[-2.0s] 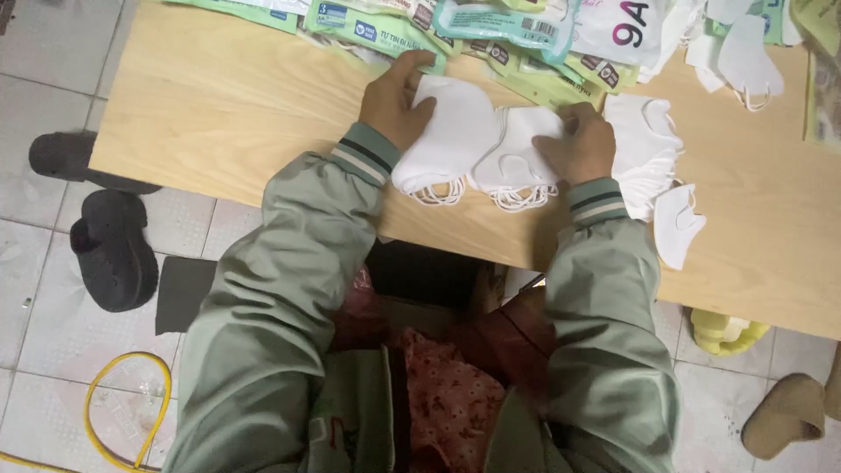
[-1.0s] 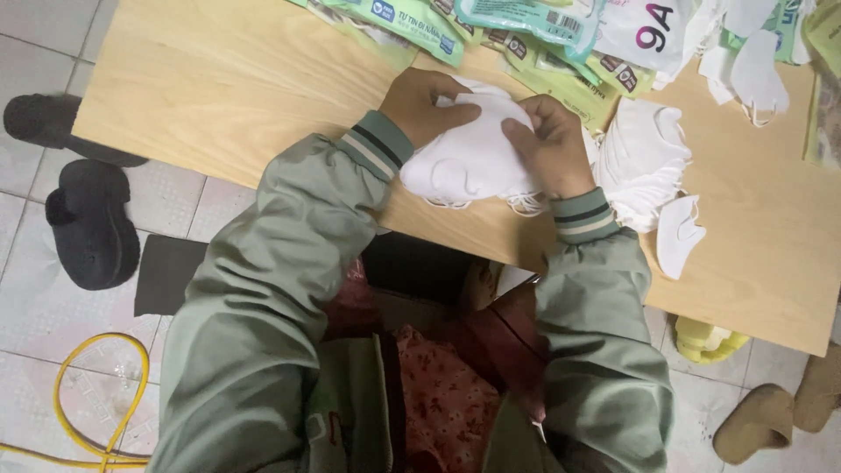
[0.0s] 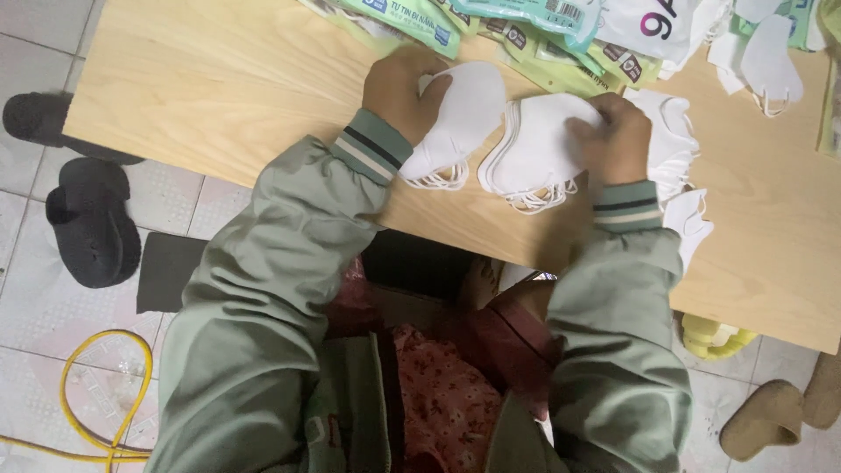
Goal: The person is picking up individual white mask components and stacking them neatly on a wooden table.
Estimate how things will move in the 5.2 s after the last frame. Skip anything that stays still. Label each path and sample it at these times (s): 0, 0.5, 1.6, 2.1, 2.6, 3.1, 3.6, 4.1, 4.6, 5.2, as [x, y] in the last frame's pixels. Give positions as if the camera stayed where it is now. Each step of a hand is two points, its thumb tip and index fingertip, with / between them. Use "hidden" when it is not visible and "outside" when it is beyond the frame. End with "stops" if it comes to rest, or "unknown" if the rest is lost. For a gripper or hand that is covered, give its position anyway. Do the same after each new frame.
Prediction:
stack of white masks: [456, 124] [446, 143] [458, 107] [458, 113] [457, 114] [457, 116] [457, 118] [451, 115] [447, 136] [457, 110]
white folded mask: [543, 142] [511, 152] hidden hidden hidden hidden hidden hidden hidden hidden
white folded mask: hidden hidden [536, 143] [536, 143] [536, 143] [536, 143] [529, 144] [535, 140] [475, 138] hidden
left hand: [446, 75]/[448, 70] [479, 102]/[485, 92] [452, 60]/[459, 55] [455, 66]/[463, 63] [453, 67]/[462, 64] [455, 68]/[463, 68] [454, 72]/[463, 68] [458, 72]/[467, 65] [472, 89]/[478, 84] [450, 63]/[456, 55]
right hand: [574, 122]/[583, 108] [550, 132]/[555, 119] [550, 136]/[576, 99] [580, 119]/[586, 103] [584, 116]/[581, 110] [575, 139]/[590, 138] [565, 142]/[567, 132] [583, 130]/[593, 120] [518, 122]/[531, 108] [551, 116]/[573, 98]

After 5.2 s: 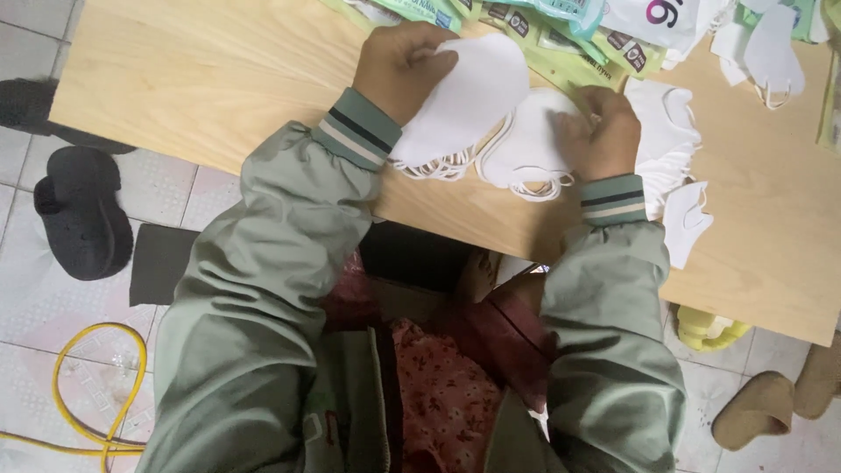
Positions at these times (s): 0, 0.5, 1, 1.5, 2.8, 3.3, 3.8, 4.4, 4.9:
stack of white masks: [460, 102] [458, 103] [455, 112] [451, 128] [454, 119] [444, 129] [451, 133] [445, 119] [470, 125]
white folded mask: [532, 138] [536, 135] [518, 143] [477, 131] hidden hidden hidden hidden hidden
white folded mask: hidden hidden hidden hidden [537, 155] [484, 143] [468, 133] hidden hidden
white folded mask: hidden hidden hidden hidden hidden hidden hidden [530, 138] [555, 146]
left hand: [453, 53]/[459, 45] [448, 55]/[457, 49] [463, 70]/[472, 66] [473, 83]/[477, 74] [457, 66]/[465, 71] [498, 65]/[434, 102] [471, 82]/[471, 91] [442, 65]/[436, 69] [472, 72]/[467, 78]
right hand: [555, 110]/[577, 91] [571, 112]/[581, 100] [556, 120]/[561, 108] [520, 107]/[526, 111] [553, 150]/[567, 130] [510, 135]/[520, 106] [491, 123]/[509, 92] [546, 132]/[571, 100] [572, 145]/[602, 131]

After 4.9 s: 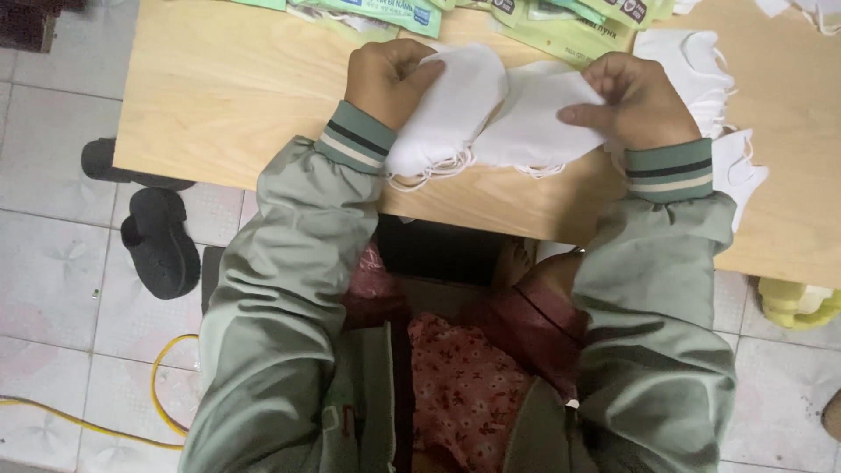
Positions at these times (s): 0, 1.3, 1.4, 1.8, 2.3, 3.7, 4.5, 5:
stack of white masks: [447, 112] [435, 132] [433, 132] [445, 112] [444, 109] [440, 103] stops
white folded mask: [541, 118] [472, 67] [465, 69] [464, 78] hidden hidden hidden hidden
white folded mask: hidden [530, 124] [530, 124] [530, 124] [534, 124] [454, 81] [448, 80] hidden
white folded mask: hidden hidden hidden hidden hidden [529, 127] [532, 117] [578, 110]
left hand: [438, 60]/[437, 67] [425, 27]/[426, 6] [413, 21]/[417, 22] [426, 39]/[434, 30] [439, 49]/[446, 42] [420, 46]/[419, 43] [413, 43]/[419, 37] [422, 44]/[426, 32]
right hand: [558, 114]/[586, 94] [545, 82]/[563, 74] [542, 89]/[566, 68] [552, 106]/[565, 81] [556, 118]/[570, 81] [549, 106]/[551, 92] [558, 104]/[563, 90] [616, 100]/[626, 70]

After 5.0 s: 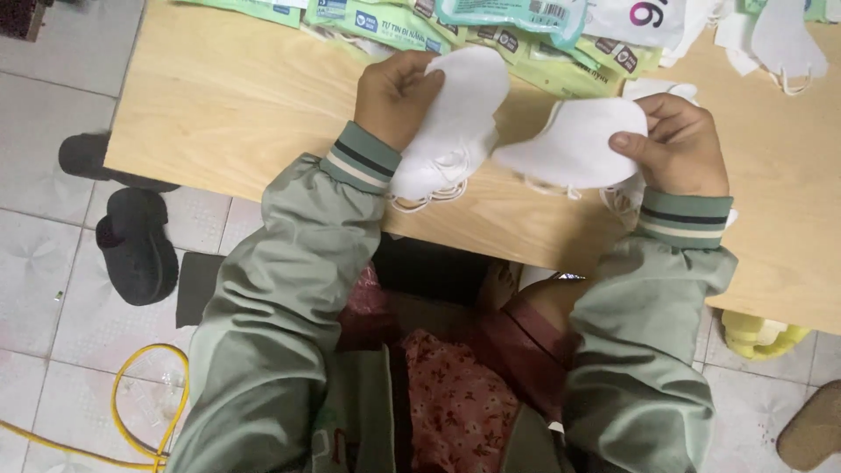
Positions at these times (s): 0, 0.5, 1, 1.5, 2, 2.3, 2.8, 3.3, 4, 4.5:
stack of white masks: [449, 125] [462, 142] [470, 138] [466, 142] [440, 143] [455, 145] [439, 164] [439, 164] [552, 146] [532, 168]
white folded mask: [578, 145] [484, 132] [483, 129] [484, 131] [517, 112] [487, 159] [470, 150] [444, 80] [422, 69] [475, 116]
left hand: [439, 73]/[443, 62] [464, 98]/[475, 88] [460, 88]/[461, 95] [471, 106]/[478, 90] [439, 76]/[442, 72] [447, 82]/[461, 73] [463, 106]/[463, 101] [398, 34]/[388, 23] [385, 51]/[393, 36] [462, 86]/[463, 71]
right hand: [614, 139]/[623, 113] [525, 121]/[534, 93] [519, 104]/[535, 74] [514, 109]/[526, 83] [581, 94]/[591, 84] [538, 105]/[542, 104] [509, 113]/[510, 109] [519, 125]/[516, 139] [481, 175]/[478, 141] [528, 130]/[568, 111]

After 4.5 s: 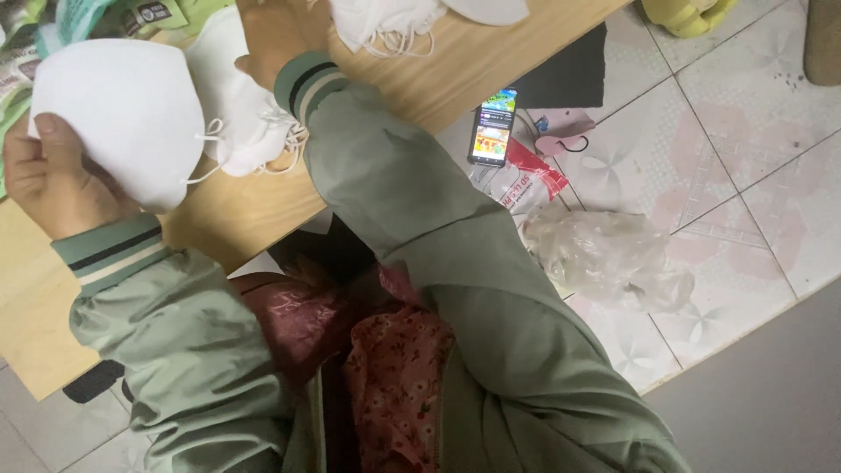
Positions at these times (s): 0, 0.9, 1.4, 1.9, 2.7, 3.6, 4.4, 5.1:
stack of white masks: [247, 99] [163, 119] [72, 182] stops
white folded mask: [121, 118] [122, 111] [114, 110] [102, 115] [130, 124] [77, 118] [120, 133] [81, 111]
white folded mask: hidden [247, 80] [249, 78] [211, 61] [164, 125] hidden hidden hidden
white folded mask: hidden hidden hidden hidden hidden [245, 79] [198, 104] hidden
left hand: [44, 117]/[46, 98] [61, 104]/[54, 87] [48, 107]/[51, 90] [39, 112]/[46, 92] [106, 104]/[90, 80] [22, 118]/[5, 98] [81, 108]/[64, 85] [17, 114]/outside
right hand: [238, 60]/[248, 5] [260, 24]/[241, 2] [277, 35]/[251, 18] [229, 2]/outside [171, 94]/[146, 79] [256, 56]/[241, 3] [167, 83]/[169, 68] [200, 27]/[196, 16]

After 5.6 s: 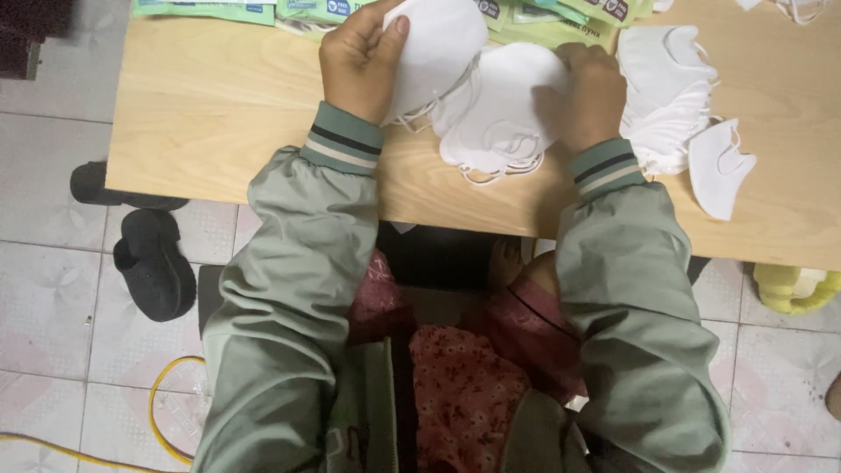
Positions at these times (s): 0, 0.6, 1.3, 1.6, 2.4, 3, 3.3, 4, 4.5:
white folded mask: [436, 53] [439, 55] [446, 87] [431, 41] [436, 51] [433, 68] [440, 77] [433, 41] [435, 48]
white folded mask: [510, 99] [506, 90] [469, 92] hidden hidden hidden hidden hidden hidden
white folded mask: hidden hidden hidden [502, 100] [502, 100] [487, 98] [460, 96] hidden hidden
left hand: [402, 20]/outside [426, 32]/[427, 11] [450, 53]/[449, 26] [403, 20]/outside [404, 23]/[405, 0] [436, 44]/[435, 22] [444, 52]/[443, 29] [407, 24]/outside [409, 28]/[412, 6]
right hand: [546, 91]/[556, 54] [552, 60]/[562, 50] [512, 65]/[520, 59] [547, 64]/[557, 52] [536, 96]/[546, 86] [525, 79]/[540, 67] [494, 80]/[512, 66] [523, 80]/[540, 61] [523, 96]/[537, 77]

